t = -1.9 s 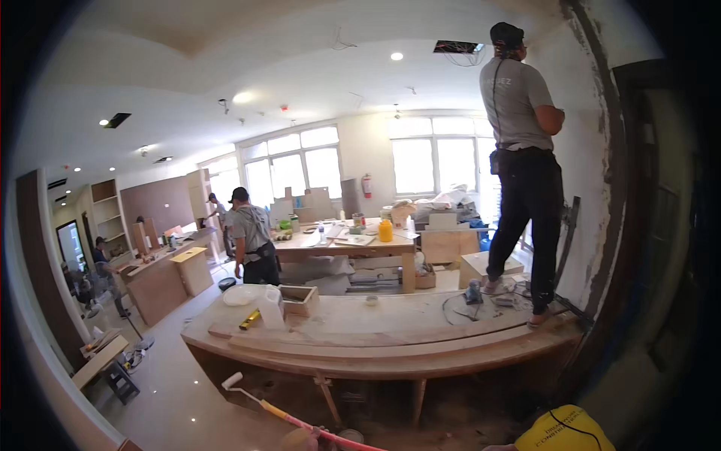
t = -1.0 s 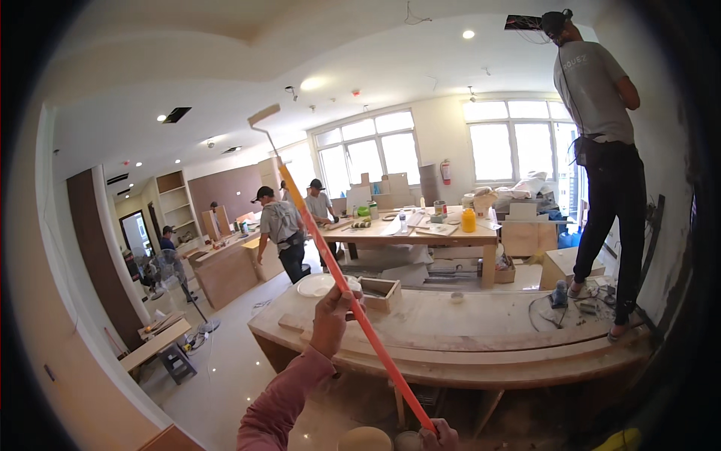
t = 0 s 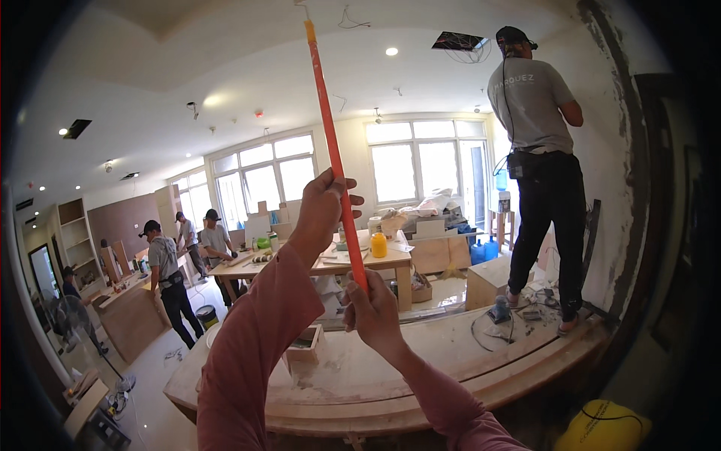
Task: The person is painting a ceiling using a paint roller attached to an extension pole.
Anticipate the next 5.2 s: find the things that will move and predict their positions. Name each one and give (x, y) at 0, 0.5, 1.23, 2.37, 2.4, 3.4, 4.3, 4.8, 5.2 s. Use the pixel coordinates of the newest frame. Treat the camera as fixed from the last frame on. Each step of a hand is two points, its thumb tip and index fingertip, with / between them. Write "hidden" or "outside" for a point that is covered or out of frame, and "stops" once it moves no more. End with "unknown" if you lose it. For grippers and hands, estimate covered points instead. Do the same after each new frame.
paint roller on orange extension pole: (330, 138) (341, 132) (345, 125) (308, 122) (307, 122) (314, 126) (333, 129) (330, 131) (307, 135)
left hand: (340, 180)/(349, 176) (345, 156)/(349, 156) (343, 137)/(345, 140) (314, 162)/(323, 157) (313, 162)/(322, 157) (322, 166)/(328, 160) (331, 147)/(336, 148) (328, 148)/(333, 147) (309, 172)/(315, 166)
right hand: (351, 283)/(350, 281) (351, 233)/(347, 238) (349, 187)/(346, 194) (315, 259)/(315, 257) (314, 260)/(314, 260) (323, 260)/(323, 256) (333, 190)/(332, 198) (330, 189)/(329, 197) (309, 233)/(311, 238)

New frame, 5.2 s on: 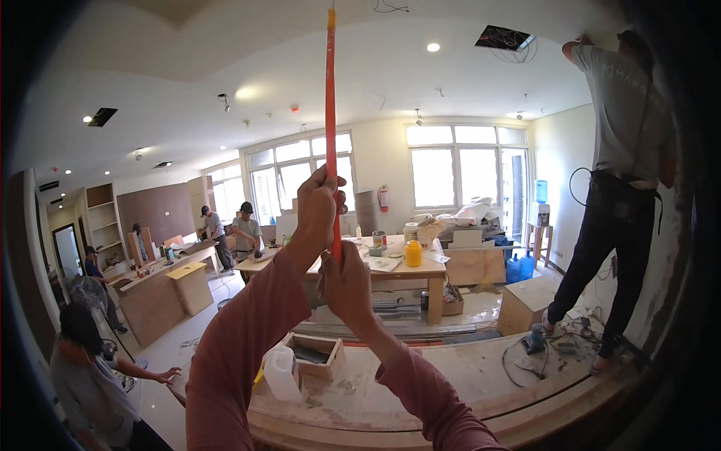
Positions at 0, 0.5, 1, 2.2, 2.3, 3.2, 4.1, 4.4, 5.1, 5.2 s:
paint roller on orange extension pole: (331, 130) (286, 123) (278, 125) (340, 115) (339, 115) (265, 120) (317, 127) (335, 121) (369, 118) (369, 118)
left hand: (332, 176)/(341, 169) (293, 191)/(306, 176) (286, 195)/(300, 186) (332, 134)/(340, 136) (331, 133)/(338, 136) (266, 188)/(278, 175) (323, 194)/(335, 192) (336, 177)/(349, 177) (363, 139)/(369, 140) (363, 136)/(369, 137)
right hand: (328, 255)/(331, 259) (282, 296)/(288, 296) (279, 299)/(284, 299) (328, 183)/(331, 189) (328, 184)/(332, 189) (259, 290)/(266, 286) (313, 298)/(319, 294) (330, 278)/(337, 273) (361, 189)/(361, 196) (362, 183)/(361, 191)

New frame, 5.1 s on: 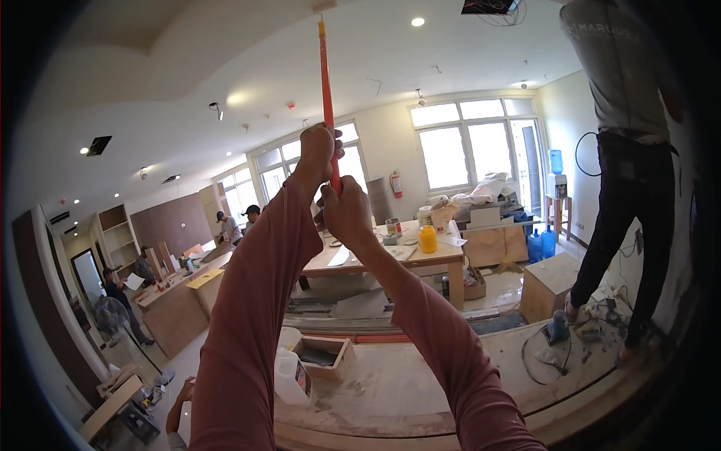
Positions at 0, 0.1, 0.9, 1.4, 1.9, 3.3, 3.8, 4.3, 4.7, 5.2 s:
paint roller on orange extension pole: (328, 104) (330, 103) (285, 114) (207, 141) (118, 207) (153, 147) (149, 150) (152, 145) (160, 146) (163, 149)
left hand: (330, 128)/(338, 128) (331, 125)/(338, 125) (300, 181)/(314, 175) (245, 242)/(254, 215) (160, 297)/(151, 267) (174, 267)/(163, 247) outside/(122, 440) unknown
right hand: (325, 186)/(329, 194) (326, 179)/(329, 188) (309, 286)/(312, 280) (246, 363)/(251, 347) (184, 380)/(185, 372) (193, 233)/(192, 215) (188, 230)/(189, 216) (190, 223)/(193, 209) (195, 222)/(197, 208) (204, 228)/(203, 214)

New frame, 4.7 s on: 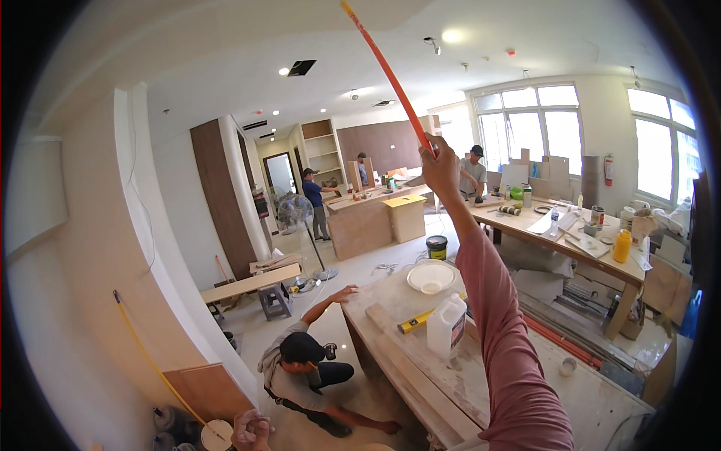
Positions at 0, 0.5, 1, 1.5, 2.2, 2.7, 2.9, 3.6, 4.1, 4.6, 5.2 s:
paint roller on orange extension pole: (388, 70) (392, 74) (397, 75) (395, 72) (392, 82) (374, 78) (368, 69) (369, 75) (371, 77) (363, 81) (345, 80)
left hand: (264, 423)/(258, 414) (274, 436)/(266, 427) (284, 430)/(279, 424) (291, 426)/(289, 421) (288, 429)/(287, 425) (296, 430)/(295, 426) (295, 427)/(295, 421) (301, 426)/(302, 423) stops
right hand: (424, 151)/(427, 138) (431, 159)/(433, 145) (443, 158)/(445, 141) (441, 151)/(443, 135) (439, 169)/(442, 154) (423, 167)/(424, 151) (413, 151)/(415, 137) (418, 164)/(420, 147) (418, 164)/(419, 148) (408, 170)/(411, 153) (390, 167)/(390, 150)

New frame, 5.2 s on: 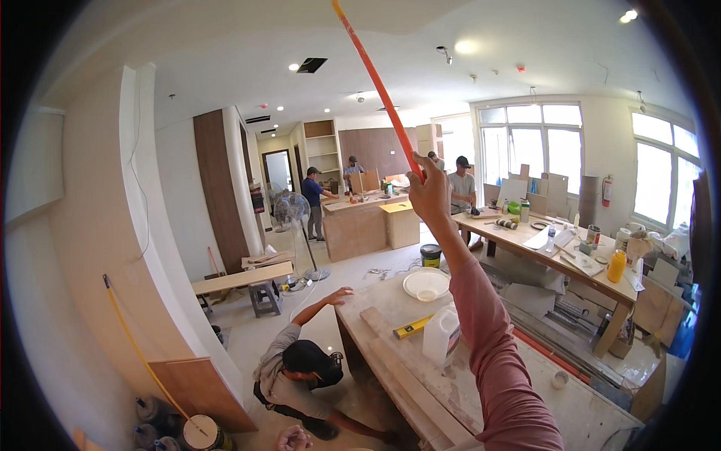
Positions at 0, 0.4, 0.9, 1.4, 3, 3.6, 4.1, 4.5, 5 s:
paint roller on orange extension pole: (375, 79) (375, 83) (380, 76) (392, 82) (426, 206) (334, 366) (335, 433) outside outside
left hand: (300, 431)/(303, 431) (304, 427)/(307, 427) (306, 429)/(307, 429) (304, 436)/(303, 432) (297, 418)/(298, 408) (320, 438)/(344, 420) outside outside outside
right hand: (413, 172)/(414, 154) (412, 175)/(415, 157) (417, 171)/(418, 154) (426, 180)/(428, 164) (422, 333)/(431, 322) outside outside outside outside

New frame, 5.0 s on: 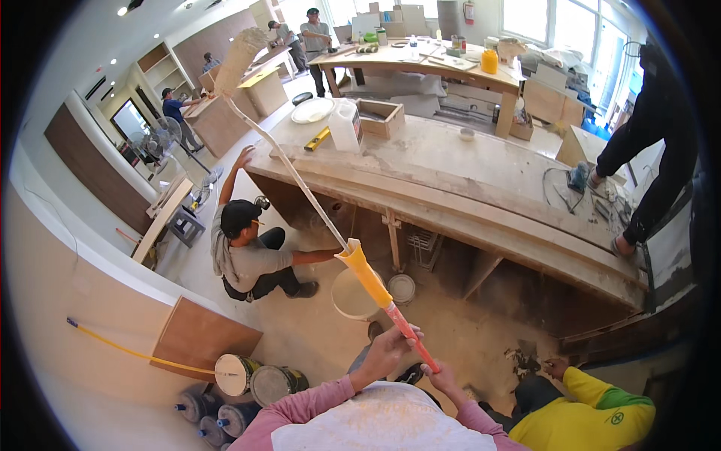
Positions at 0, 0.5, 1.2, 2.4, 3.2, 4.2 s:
paint roller on orange extension pole: (389, 308) (408, 323) (416, 350) (396, 353) (356, 321) (354, 327)
left hand: (412, 343)/(416, 332) (425, 356)/(430, 350) (416, 369)/(422, 369) (403, 354)/(407, 358) (374, 330)/(378, 332) (353, 327)/(353, 327)
right hand: (423, 367)/(430, 371) (434, 385)/(440, 385) (443, 424)/(446, 431) outside (360, 355)/(364, 350) (370, 354)/(381, 347)

